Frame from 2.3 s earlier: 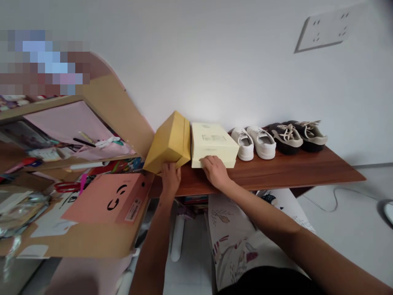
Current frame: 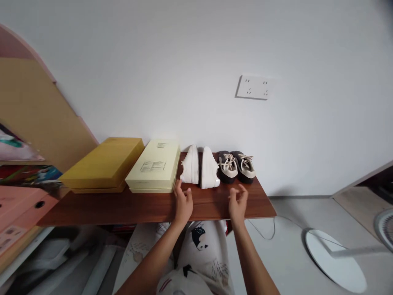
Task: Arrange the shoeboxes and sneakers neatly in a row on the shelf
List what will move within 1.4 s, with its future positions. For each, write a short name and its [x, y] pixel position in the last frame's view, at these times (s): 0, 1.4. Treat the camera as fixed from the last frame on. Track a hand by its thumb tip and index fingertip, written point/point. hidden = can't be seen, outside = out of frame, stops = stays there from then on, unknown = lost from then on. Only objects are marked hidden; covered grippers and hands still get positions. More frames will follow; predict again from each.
right hand: [232, 187]/[238, 184] [260, 174]/[260, 172]

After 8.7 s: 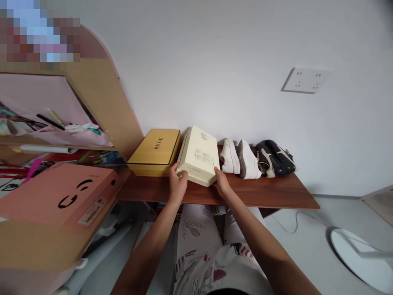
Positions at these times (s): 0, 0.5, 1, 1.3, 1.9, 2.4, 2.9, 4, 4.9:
cream shoebox: [199, 156] [199, 156] [204, 157] [208, 155] [198, 159] [197, 157] stops
left hand: [184, 172]/[178, 164] [193, 172]/[188, 160] [190, 174]/[190, 168] [191, 175]/[194, 174] [184, 170]/[182, 169] [182, 167]/[181, 166] [182, 168]/[182, 169] [238, 169]/[228, 163] [231, 172]/[234, 163]

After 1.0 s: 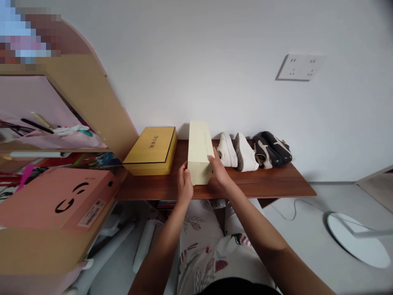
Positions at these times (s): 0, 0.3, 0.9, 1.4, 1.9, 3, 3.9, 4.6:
cream shoebox: [200, 152] [205, 151] [195, 156] [193, 153] stops
white sneaker: [246, 154] [246, 154] [246, 154] [246, 154] [246, 154] [246, 152] [241, 150] [238, 149]
left hand: [186, 171]/[187, 164] [189, 172]/[191, 171] [180, 167]/[179, 166] [179, 164]/[178, 163] [179, 166]/[180, 166] [235, 163]/[225, 158] [228, 166]/[231, 157] [230, 164]/[229, 153]

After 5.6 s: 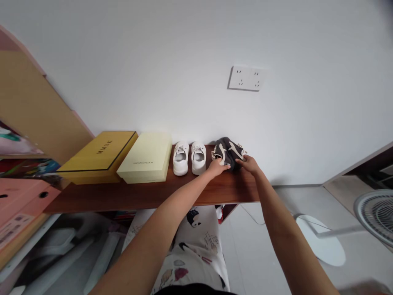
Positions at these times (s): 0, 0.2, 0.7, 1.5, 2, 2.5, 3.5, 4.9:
black and beige sneaker: [237, 152] [236, 153] [235, 153] [233, 156] [232, 159] stops
right hand: [235, 160]/[239, 162] [234, 160]/[237, 158] [231, 166]/[234, 162] [229, 167]/[230, 163] [201, 194]/[205, 189] [159, 169]/[158, 173] [135, 184]/[133, 184] [218, 178]/[223, 174]

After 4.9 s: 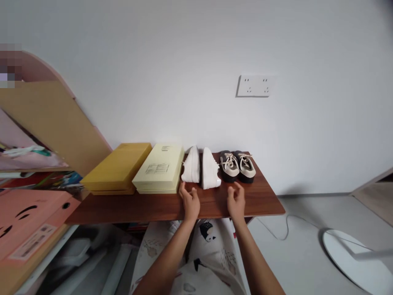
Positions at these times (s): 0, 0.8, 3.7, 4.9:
black and beige sneaker: [245, 166] [250, 161] [235, 165] [235, 165]
left hand: [195, 191]/[187, 182] [226, 168]/[229, 170] [78, 177]/[99, 177] unknown
right hand: [231, 187]/[236, 183] [264, 170]/[263, 171] unknown

